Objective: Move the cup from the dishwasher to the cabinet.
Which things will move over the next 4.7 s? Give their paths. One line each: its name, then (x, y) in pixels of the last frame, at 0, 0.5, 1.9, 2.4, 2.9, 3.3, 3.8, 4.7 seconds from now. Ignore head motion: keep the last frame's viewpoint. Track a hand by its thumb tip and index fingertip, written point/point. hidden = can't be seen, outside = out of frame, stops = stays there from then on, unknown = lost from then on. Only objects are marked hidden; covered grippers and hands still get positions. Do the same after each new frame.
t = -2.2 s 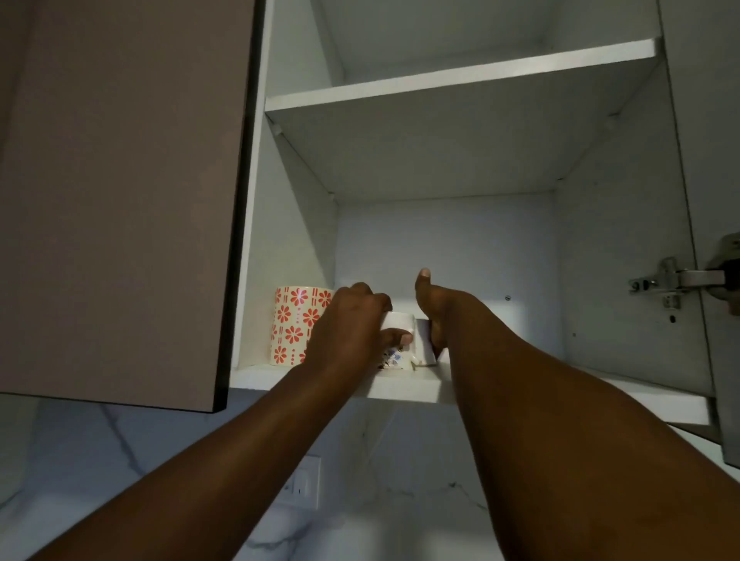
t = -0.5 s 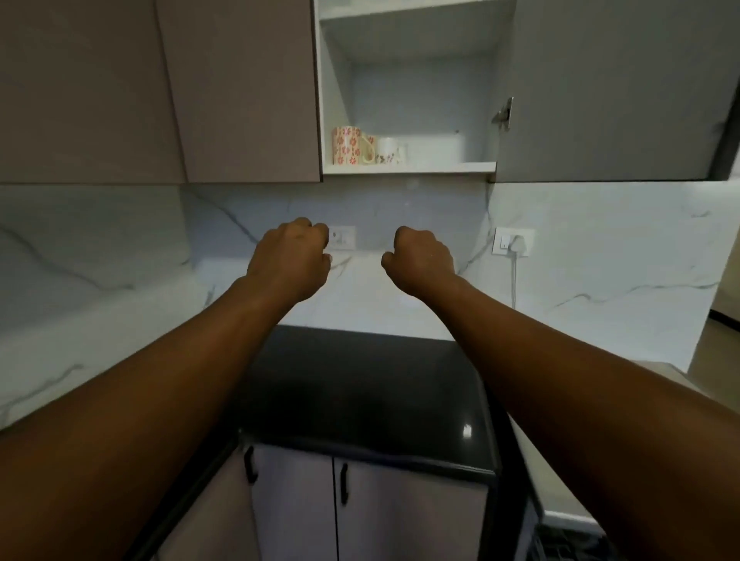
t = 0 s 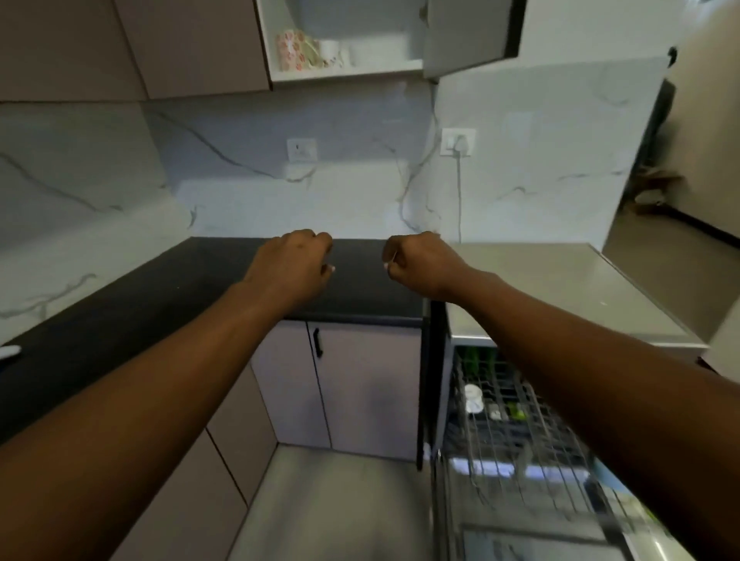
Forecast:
white cup with blue flower: (473, 398) hidden (489, 394) (488, 393) (511, 379) (563, 404) (546, 391) (305, 185)
light blue bowl: (607, 474) (607, 474) (607, 474) (607, 474) (607, 474) (603, 470) (578, 426) (401, 210)
left hand: (334, 261)/(325, 248) (408, 405)/(393, 391) (471, 407)/(474, 383) (472, 415)/(470, 384) (507, 388)/(496, 370) (564, 425)/(552, 400) (544, 397)/(527, 371) (321, 175)/(282, 139)
right hand: (389, 263)/(388, 260) (489, 438)/(484, 430) (542, 454)/(533, 444) (550, 443)/(541, 432) (555, 453)/(548, 440) (593, 478)/(611, 433) (570, 433)/(592, 403) (380, 230)/(430, 162)

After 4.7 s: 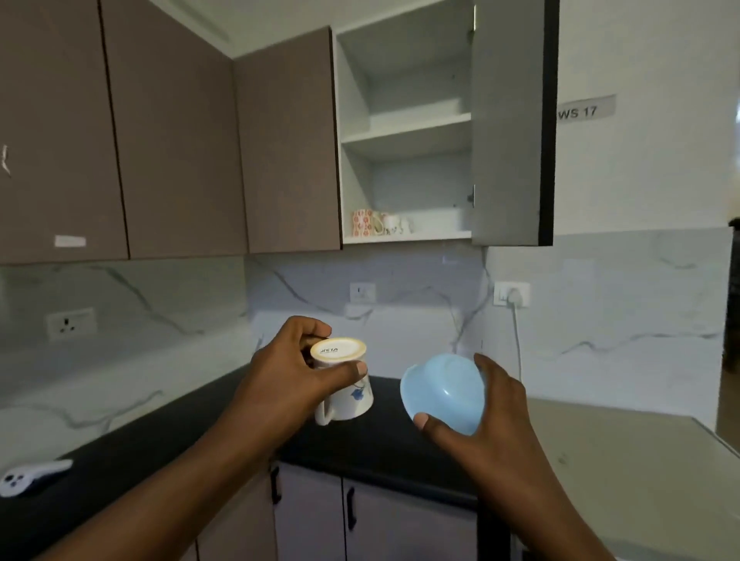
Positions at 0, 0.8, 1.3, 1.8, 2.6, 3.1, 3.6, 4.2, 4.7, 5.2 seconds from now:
white cup with blue flower: (342, 378) (344, 245) (378, 225) (389, 230) stops
light blue bowl: (444, 394) (389, 262) (402, 236) (415, 221) (435, 225) (442, 229) (452, 231) stops
left hand: (362, 363)/(332, 327) (346, 233)/(340, 226) (376, 214)/(372, 211) (396, 217)/(386, 220) (394, 226)/(385, 218) (391, 225)/(380, 215) (388, 230)/(378, 223) stops
right hand: (418, 422)/(473, 351) (377, 275)/(408, 243) (390, 246)/(416, 219) (406, 229)/(427, 206) (422, 229)/(448, 214) (430, 227)/(453, 213) (444, 232)/(461, 226) (450, 222)/(462, 217) (455, 228)/(455, 224) (454, 233)/(456, 224)

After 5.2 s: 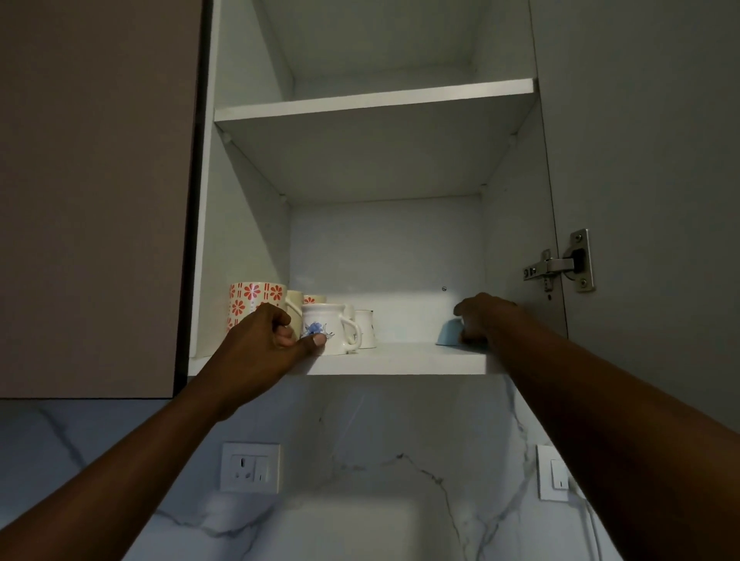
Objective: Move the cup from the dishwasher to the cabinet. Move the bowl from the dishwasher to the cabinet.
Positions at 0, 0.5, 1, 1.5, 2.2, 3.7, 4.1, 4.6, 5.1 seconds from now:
left hand: (323, 330)/(294, 327) (302, 321)/(287, 299) outside/(107, 536) unknown
right hand: (467, 342)/(463, 322) (457, 303)/(449, 304) outside unknown

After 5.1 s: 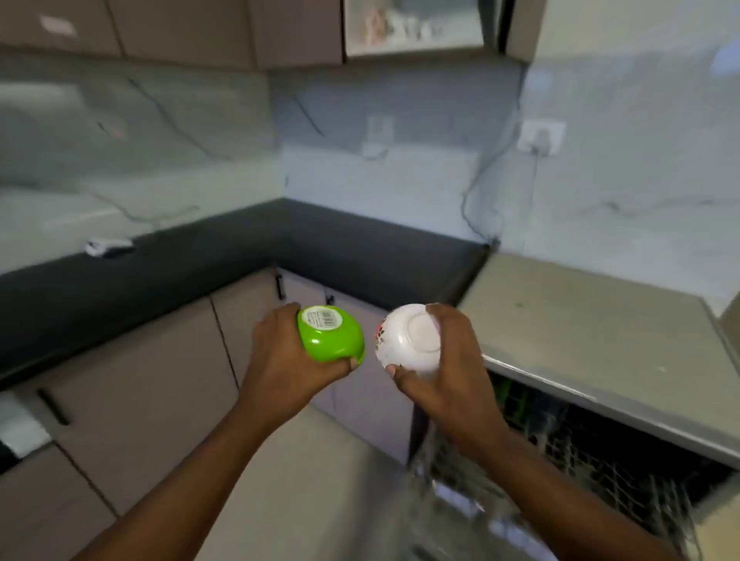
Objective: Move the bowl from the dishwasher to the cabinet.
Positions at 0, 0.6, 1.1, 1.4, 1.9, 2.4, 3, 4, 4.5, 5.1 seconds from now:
white bowl with red flowers: (409, 339) (293, 43) (346, 12) (381, 5) (439, 37) (454, 55) stops
small green plastic container: (331, 334) (160, 16) outside (269, 8) (329, 17) (385, 17) (474, 45) (481, 48) stops
left hand: (357, 366)/(320, 333) (182, 30)/(176, 2) (241, 7)/outside (277, 15)/(278, 0) (337, 19)/(333, 10) (394, 18)/(390, 6) (478, 48)/(472, 44) (444, 29)/(454, 17) (378, 48)/(386, 41) (327, 78)/(334, 68)
right hand: (393, 369)/(426, 312) (265, 57)/outside (322, 24)/outside (362, 14)/outside (423, 37)/(460, 10) (447, 27)/(468, 15) (476, 25)/(478, 23) (466, 15)/(465, 12) (408, 46)/(408, 45) (377, 70)/(376, 69)

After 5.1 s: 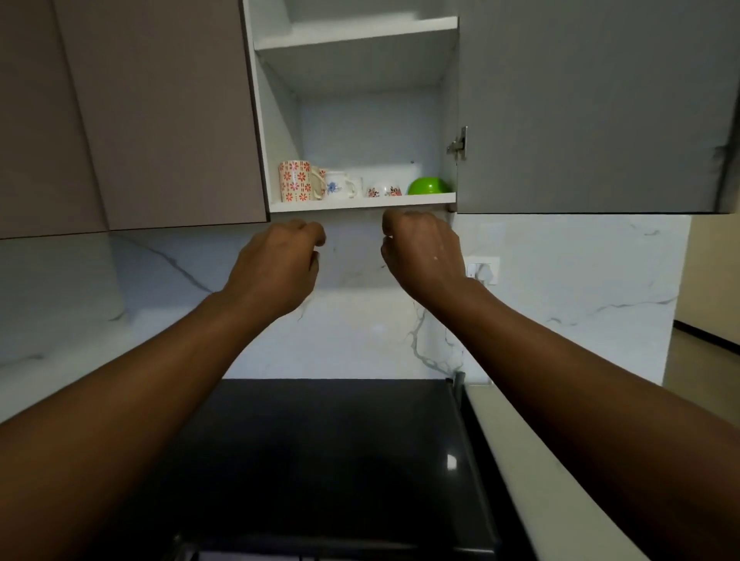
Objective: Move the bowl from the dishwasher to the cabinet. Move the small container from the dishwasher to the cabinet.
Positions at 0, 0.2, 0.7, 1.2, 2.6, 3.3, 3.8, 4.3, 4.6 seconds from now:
left hand: (318, 249)/(323, 232) (366, 308)/(365, 287) outside outside outside outside outside outside outside
right hand: (400, 234)/(392, 230) (451, 282)/(444, 281) outside outside outside outside outside outside outside

